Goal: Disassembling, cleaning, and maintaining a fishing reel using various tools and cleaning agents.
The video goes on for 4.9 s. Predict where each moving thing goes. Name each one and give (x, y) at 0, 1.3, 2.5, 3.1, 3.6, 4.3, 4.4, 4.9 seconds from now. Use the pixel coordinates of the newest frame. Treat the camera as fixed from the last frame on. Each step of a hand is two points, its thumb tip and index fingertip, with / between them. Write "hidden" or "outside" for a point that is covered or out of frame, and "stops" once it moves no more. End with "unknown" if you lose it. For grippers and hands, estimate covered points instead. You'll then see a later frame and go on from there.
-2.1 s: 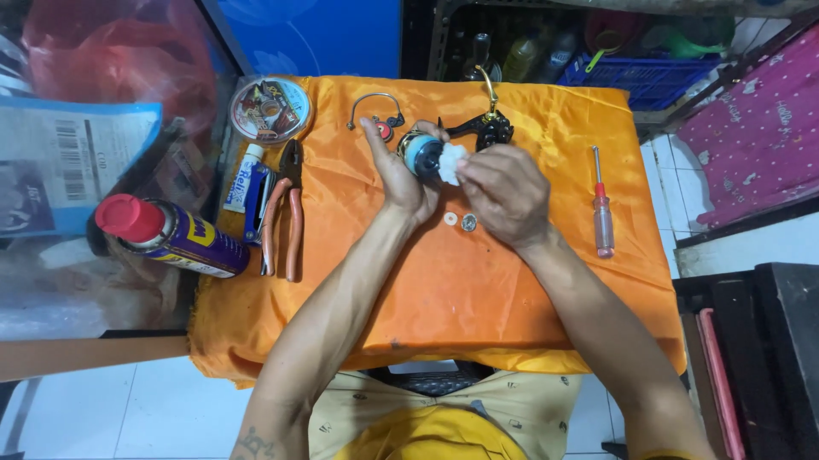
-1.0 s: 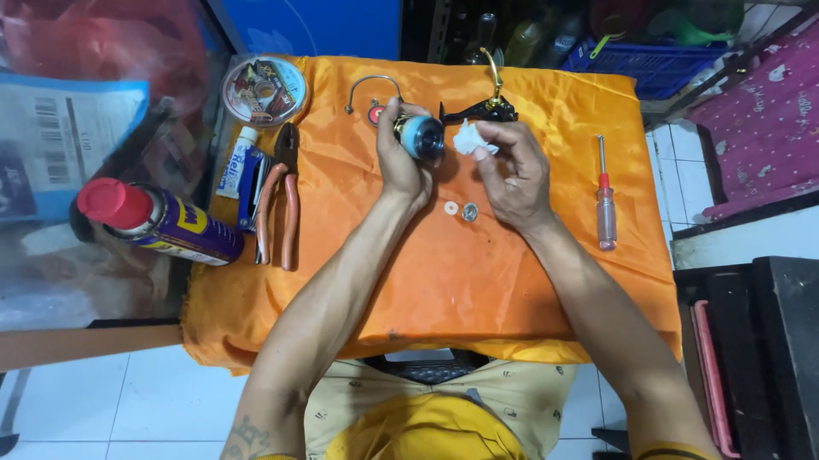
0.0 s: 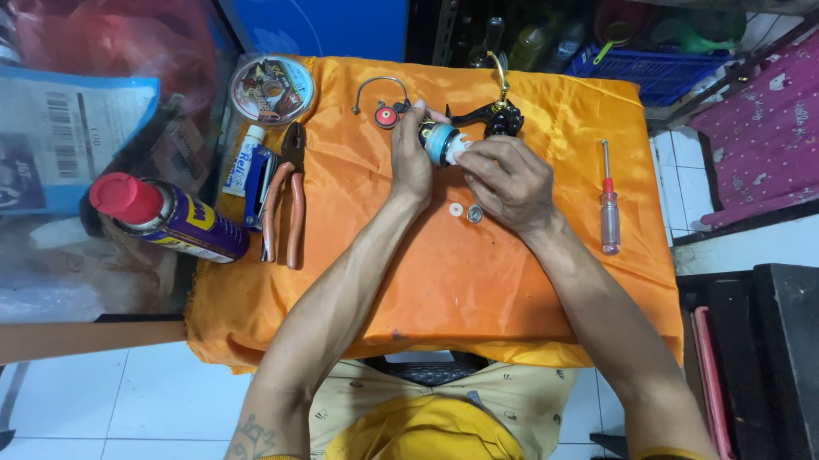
reel spool with blue line: (439, 142) (439, 143) (444, 147) (456, 154) (429, 139) (444, 152) (449, 154) (459, 157)
crumpled white tissue: (457, 149) (453, 160) (457, 161) (469, 170) (488, 142) (460, 157) (466, 159) (496, 169)
left hand: (419, 102)/(448, 124) (423, 105)/(449, 125) (423, 115)/(451, 128) (444, 118)/(468, 129) (407, 104)/(443, 113) (436, 125)/(453, 129) (440, 127)/(451, 128) (445, 131)/(466, 133)
right hand: (466, 164)/(457, 158) (460, 170)/(453, 154) (465, 162)/(459, 152) (474, 162)/(481, 171) (491, 147)/(500, 144) (469, 168)/(462, 163) (470, 168)/(461, 163) (505, 168)/(496, 162)

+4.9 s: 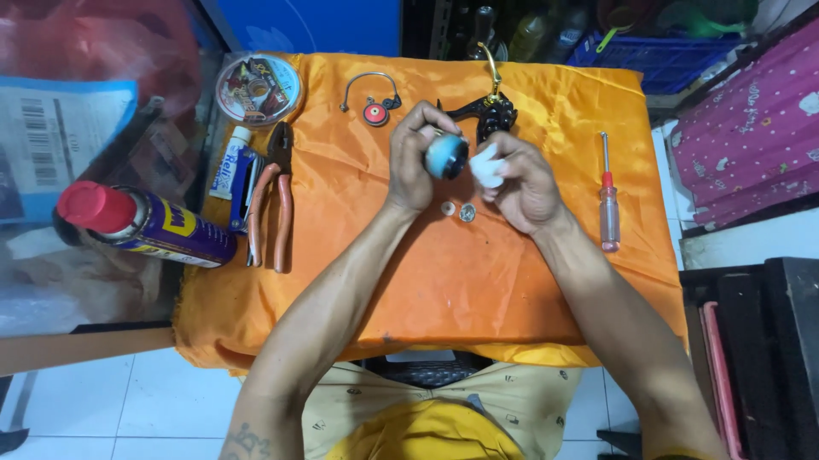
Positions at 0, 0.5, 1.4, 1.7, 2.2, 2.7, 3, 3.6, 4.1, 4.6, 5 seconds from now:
reel spool with blue line: (447, 156) (430, 146) (438, 156) (426, 144) (433, 149) (437, 154) (438, 155) (423, 144) (430, 151) (441, 158) (453, 170)
crumpled white tissue: (486, 167) (468, 153) (456, 179) (486, 140) (449, 151) (465, 163) (455, 166) (493, 146) (453, 154) (470, 167) (468, 189)
left hand: (430, 130)/(453, 131) (410, 116)/(442, 121) (430, 141)/(445, 133) (401, 119)/(433, 121) (418, 124)/(448, 129) (418, 131)/(438, 131) (426, 129)/(454, 130) (408, 117)/(442, 124) (415, 120)/(449, 129) (432, 140)/(453, 135) (447, 156)/(465, 146)
right hand: (496, 166)/(486, 160) (485, 156)/(477, 138) (460, 174)/(455, 169) (494, 141)/(487, 125) (456, 173)/(446, 161) (459, 167)/(450, 160) (457, 171)/(448, 165) (497, 151)/(495, 129) (463, 170)/(460, 158) (461, 168)/(473, 161) (464, 173)/(467, 153)

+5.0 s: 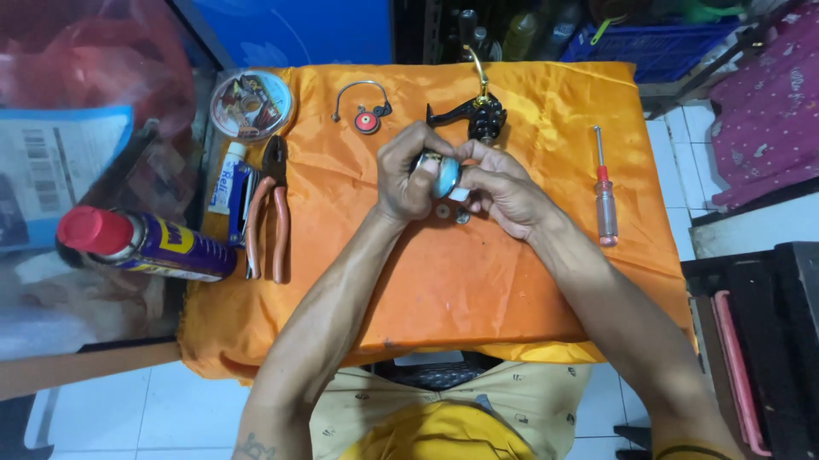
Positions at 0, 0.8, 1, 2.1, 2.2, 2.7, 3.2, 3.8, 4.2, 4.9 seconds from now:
reel spool with blue line: (442, 174) (434, 165) (426, 161) (438, 163) (431, 165) (433, 163) (422, 155) (424, 157) (408, 147) (490, 127)
crumpled white tissue: (459, 192) (447, 160) (443, 156) (483, 131) (483, 141) (461, 170) (433, 166) (442, 171) (473, 134) (527, 100)
left hand: (434, 161)/(452, 150) (425, 142)/(444, 141) (415, 143)/(433, 135) (416, 138)/(442, 140) (411, 135)/(439, 139) (420, 140)/(438, 138) (408, 128)/(426, 132) (412, 131)/(430, 131) (392, 117)/(424, 119) (433, 127)/(454, 126)
right hand: (454, 176)/(456, 156) (440, 189)/(441, 153) (426, 185)/(437, 139) (476, 138)/(472, 110) (475, 144)/(478, 116) (447, 173)/(453, 157) (440, 172)/(430, 162) (448, 163)/(448, 167) (483, 133)/(480, 114) (465, 148)/(498, 95)

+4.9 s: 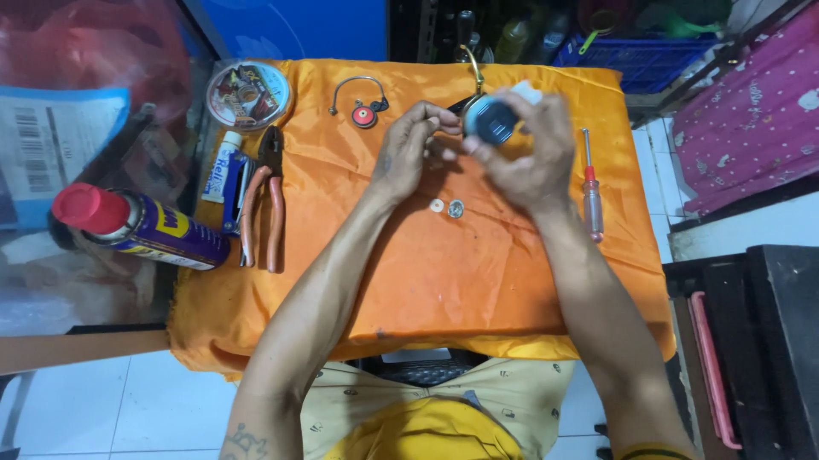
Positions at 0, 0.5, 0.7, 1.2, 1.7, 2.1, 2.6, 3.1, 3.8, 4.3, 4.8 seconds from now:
reel spool with blue line: (490, 120) (541, 110) (536, 117) stops
crumpled white tissue: (526, 95) (522, 97) (521, 98) (518, 101) (488, 130) (466, 168) (472, 185) (472, 177) (494, 185) stops
silver toothed washer: (456, 208) (456, 208) (456, 208) (457, 207) (451, 198) (448, 199) (449, 199) (448, 202) (443, 200) (444, 199) (431, 167)
left hand: (434, 119)/(454, 120) (441, 181)/(440, 173) (438, 191)/(446, 181) (453, 214)/(461, 198) (446, 210)/(446, 199) (439, 199)/(442, 194) (440, 195)/(439, 199) (444, 216)/(453, 191) (446, 199)/(452, 194) (443, 202)/(449, 193) (434, 176)/(446, 158)
right hand: (465, 140)/(498, 89) (523, 122)/(542, 97) (516, 130)/(552, 96) (502, 119)/(505, 87) (480, 133)/(479, 106) (464, 177)/(462, 156) (472, 190)/(458, 181) (478, 190)/(459, 168) (505, 186)/(495, 170) (464, 217)/(471, 202) (508, 186)/(508, 170)

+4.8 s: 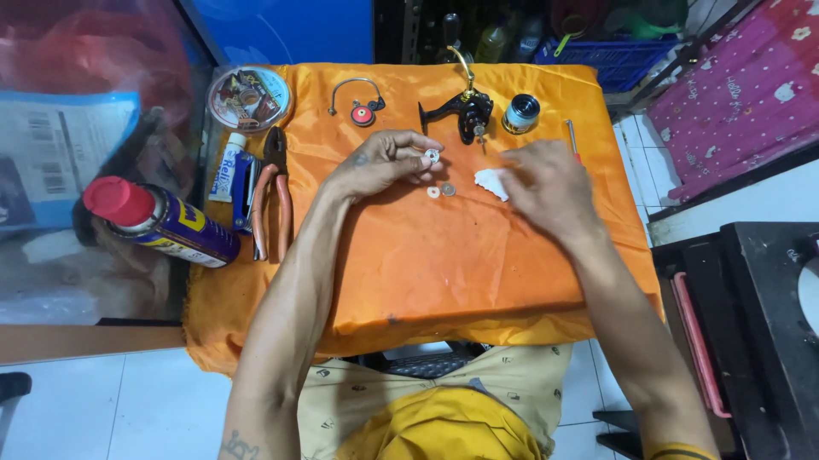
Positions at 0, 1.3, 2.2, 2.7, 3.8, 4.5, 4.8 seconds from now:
crumpled white tissue: (493, 183) (493, 183) (493, 183) (493, 183) (490, 177) (386, 146) (391, 165)
screwdriver with clear red handle: (573, 144) (489, 165) (562, 184) stops
silver toothed washer: (431, 157) (435, 164) (437, 162) (437, 163) (435, 161) (424, 129) (420, 115)
left hand: (434, 165)/(444, 149) (425, 158)/(444, 153) (432, 151)/(447, 149) (430, 148)/(445, 148) (421, 132)/(445, 147) (395, 112)/(419, 108) (409, 116)/(418, 109)
right hand: (503, 174)/(502, 159) (488, 178)/(480, 165) (592, 145)/(594, 133) (568, 128)/(566, 115) (491, 185)/(481, 170) (390, 168)/(384, 155) (432, 143)/(421, 135)

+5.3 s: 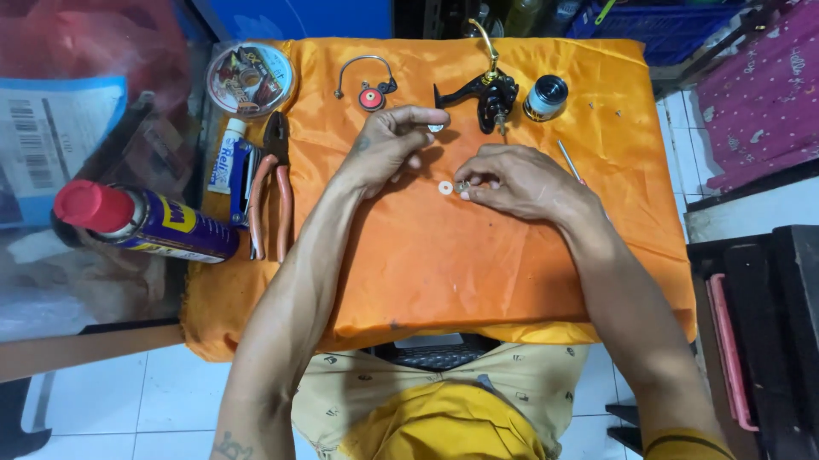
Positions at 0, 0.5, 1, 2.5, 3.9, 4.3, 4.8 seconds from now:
gray metal washer: (462, 188) (462, 179) (453, 184) (460, 172) stops
small white washer: (445, 188) (445, 188) (443, 185) (437, 168) stops
right hand: (466, 193)/(459, 182) (464, 176)/(457, 171) (452, 184)/(432, 163) (474, 169)/(461, 159) (483, 169)/(478, 160) (444, 164)/(438, 157) (449, 146)/(446, 121)

